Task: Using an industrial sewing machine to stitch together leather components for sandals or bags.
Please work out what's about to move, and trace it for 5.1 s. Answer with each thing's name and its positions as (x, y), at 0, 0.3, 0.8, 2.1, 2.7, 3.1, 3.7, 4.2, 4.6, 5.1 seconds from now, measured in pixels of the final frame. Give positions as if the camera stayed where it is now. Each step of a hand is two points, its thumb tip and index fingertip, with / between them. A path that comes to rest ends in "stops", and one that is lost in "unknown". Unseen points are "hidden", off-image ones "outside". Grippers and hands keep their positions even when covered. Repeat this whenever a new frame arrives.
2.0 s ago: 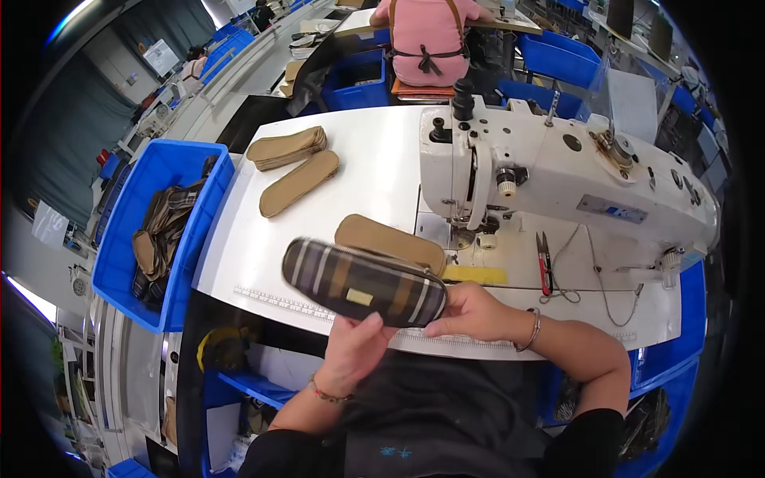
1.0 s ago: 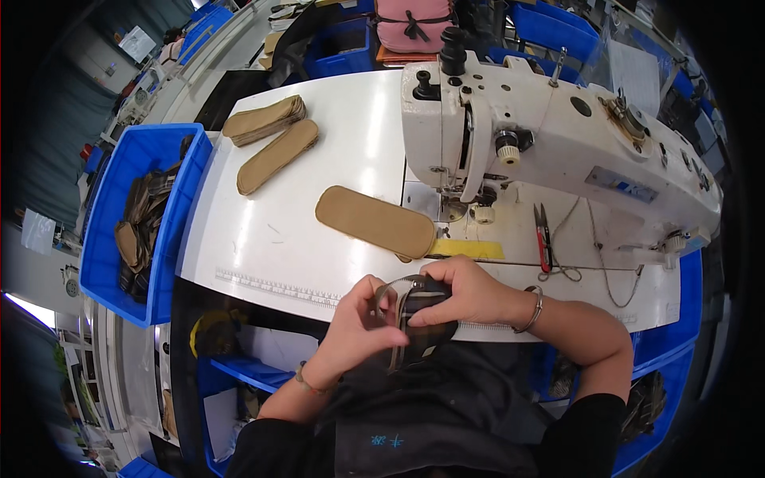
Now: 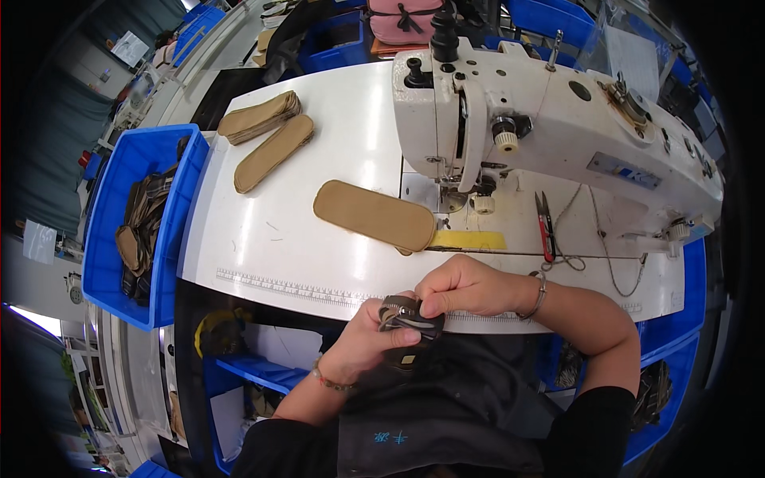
dark plaid zippered pouch piece: (410, 327) (401, 322) (359, 286) (372, 225) stops
tan oval lining panel: (374, 216) (374, 216) (388, 212) hidden (352, 180) (350, 178) (350, 177) (354, 178) (353, 183) (351, 191)
left hand: (420, 335)/(425, 322) (395, 322)/(408, 324) (375, 271)/(366, 272) (432, 203)/(430, 198) (432, 220)/(415, 200) (416, 213)/(421, 190) (420, 220)/(422, 195) (437, 220)/(414, 195) (436, 214)/(410, 195) (417, 207)/(412, 190)
right hand: (421, 310)/(429, 325) (414, 313)/(430, 322) (414, 282)/(412, 246) (442, 240)/(440, 232) (441, 263)/(439, 246) (439, 269)/(432, 246) (440, 274)/(432, 250) (440, 274)/(434, 249) (442, 268)/(436, 243) (447, 253)/(452, 250)

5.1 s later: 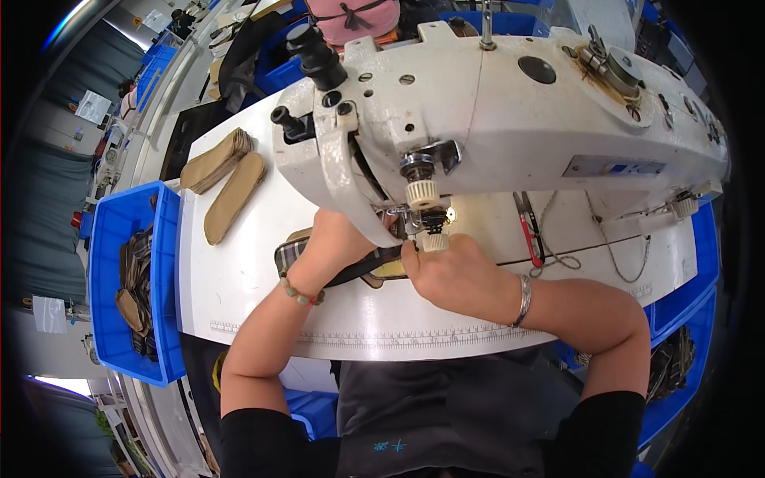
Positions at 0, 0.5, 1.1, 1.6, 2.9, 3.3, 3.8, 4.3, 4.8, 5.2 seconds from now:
dark plaid zippered pouch piece: (339, 255) (339, 241) (339, 239) (341, 238) (341, 237) (340, 237) (340, 240) (342, 259) (357, 276) (370, 290)
tan oval lining panel: (302, 235) (305, 219) (302, 219) (303, 220) (301, 218) (301, 219) (298, 227) (295, 249) (321, 274) (344, 295)
left hand: (386, 226)/(377, 208) (387, 210)/(390, 189) (388, 203)/(392, 186) (388, 243)/(389, 226) (390, 237)/(390, 221) (392, 234)/(391, 215) (389, 230)/(391, 205) (388, 224)/(387, 199) (388, 225)/(384, 194) (393, 222)/(371, 212)
right hand: (423, 273)/(428, 269) (427, 265)/(435, 263) (435, 260)/(444, 258) (429, 245)/(427, 239) (432, 266)/(414, 246) (432, 259)/(416, 236) (429, 260)/(421, 249) (440, 259)/(433, 253) (432, 260)/(437, 257) (425, 288)/(423, 283)

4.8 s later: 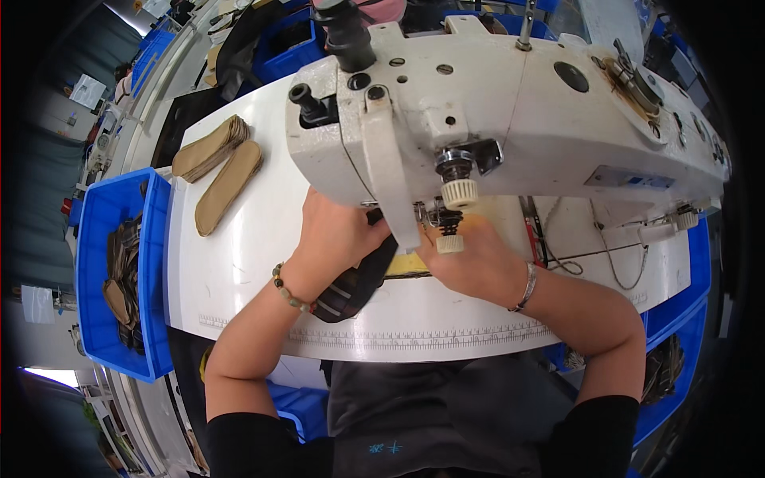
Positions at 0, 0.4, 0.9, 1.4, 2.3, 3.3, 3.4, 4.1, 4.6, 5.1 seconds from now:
dark plaid zippered pouch piece: (356, 272) (370, 288) (382, 289) (391, 287) (395, 291) (393, 254) (395, 252) (400, 231) (395, 233) (403, 228)
tan oval lining panel: (320, 269) (343, 292) (347, 299) (359, 295) hidden (354, 256) (354, 259) hidden hidden hidden
left hand: (391, 221)/(389, 189) (396, 218)/(374, 207) (398, 220)/(380, 206) (389, 219)/(381, 195) (388, 278)/(405, 252) (380, 306)/(403, 273) (383, 303)/(405, 271) (399, 257)/(411, 235) (382, 271)/(399, 248) (394, 271)/(402, 259)
right hand: (434, 259)/(439, 256) (426, 287)/(425, 282) (425, 271)/(429, 269) (427, 266)/(434, 264) (421, 316)/(428, 290) (420, 320)/(424, 308) (419, 322)/(422, 311) (420, 292)/(416, 277) (419, 300)/(425, 289) (420, 305)/(424, 289)

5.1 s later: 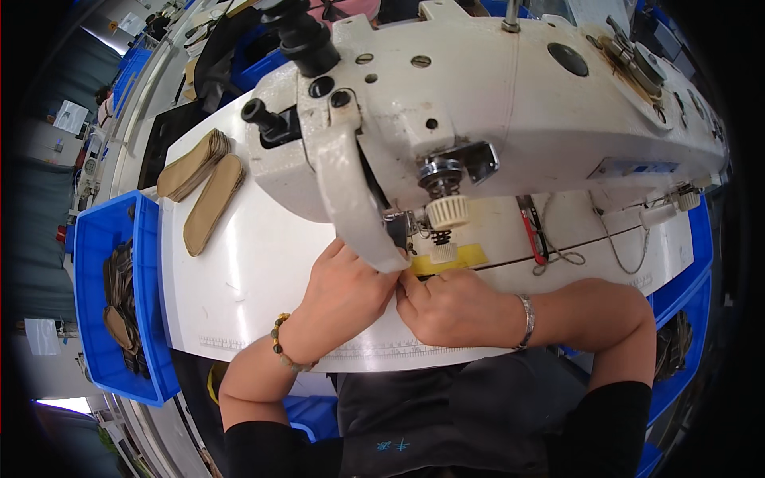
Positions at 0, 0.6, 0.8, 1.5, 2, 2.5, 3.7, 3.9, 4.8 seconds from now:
dark plaid zippered pouch piece: (394, 232) (392, 230) (396, 229) (392, 234) (379, 222) (383, 222) (376, 246) (380, 243) (389, 247)
tan oval lining panel: hidden hidden hidden (396, 252) (379, 246) (388, 248) hidden hidden hidden
left hand: (389, 277)/(396, 264) (369, 245)/(377, 225) (377, 241)/(382, 228) (379, 247)/(376, 226) (380, 242)/(351, 210) (380, 239)/(361, 221) (386, 262)/(387, 231) (391, 251)/(382, 230) (383, 248)/(390, 235)
right hand: (419, 310)/(422, 292) (417, 245)/(407, 234) (416, 239)/(417, 234) (406, 235)/(419, 230) (409, 235)/(426, 229) (410, 233)/(435, 236) (414, 251)/(407, 239) (412, 253)/(404, 243) (433, 263)/(440, 263)

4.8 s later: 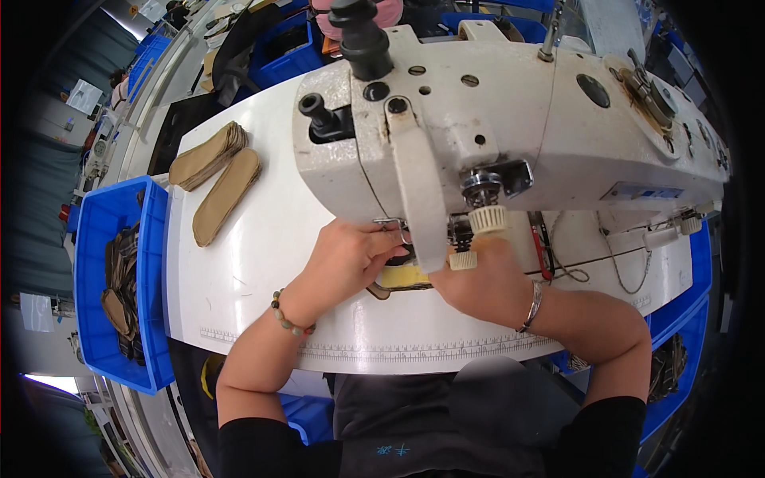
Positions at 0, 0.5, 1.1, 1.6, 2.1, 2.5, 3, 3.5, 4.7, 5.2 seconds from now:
dark plaid zippered pouch piece: (400, 252) (399, 250) (393, 253) (396, 241) (392, 237) (399, 239) (369, 230) (384, 236) (329, 213) (327, 217)
right hand: (442, 271)/(449, 271) (456, 268)/(461, 266) (442, 276)/(446, 272) (441, 272)/(448, 269) (441, 263)/(455, 260) (436, 259)/(445, 250) (431, 275)/(437, 272) (434, 266)/(411, 241) (430, 269)/(430, 259) (429, 269)/(420, 253)

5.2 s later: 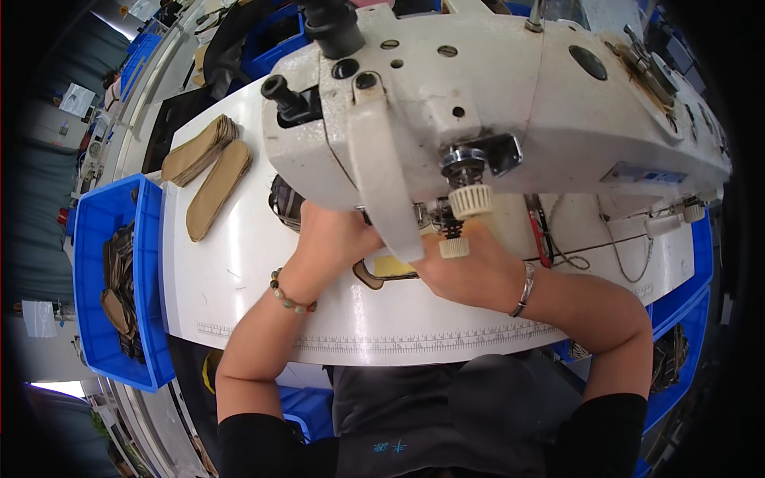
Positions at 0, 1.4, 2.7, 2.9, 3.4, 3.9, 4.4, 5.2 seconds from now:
dark plaid zippered pouch piece: (317, 208) (321, 218) (322, 232) (327, 244) (335, 250) (326, 239) stops
left hand: (394, 223)/(381, 191) (362, 239)/(363, 234) (376, 232)/(373, 217) (369, 217)/(369, 199) (375, 234)/(389, 226) (387, 234)/(391, 222) (382, 242)/(387, 232) (373, 241)/(377, 234)
right hand: (423, 258)/(413, 242) (417, 254)/(426, 252) (425, 249)/(413, 240) (437, 243)/(414, 233) (425, 247)/(418, 241) (429, 257)/(415, 246) (418, 281)/(410, 263) (421, 267)/(410, 251)

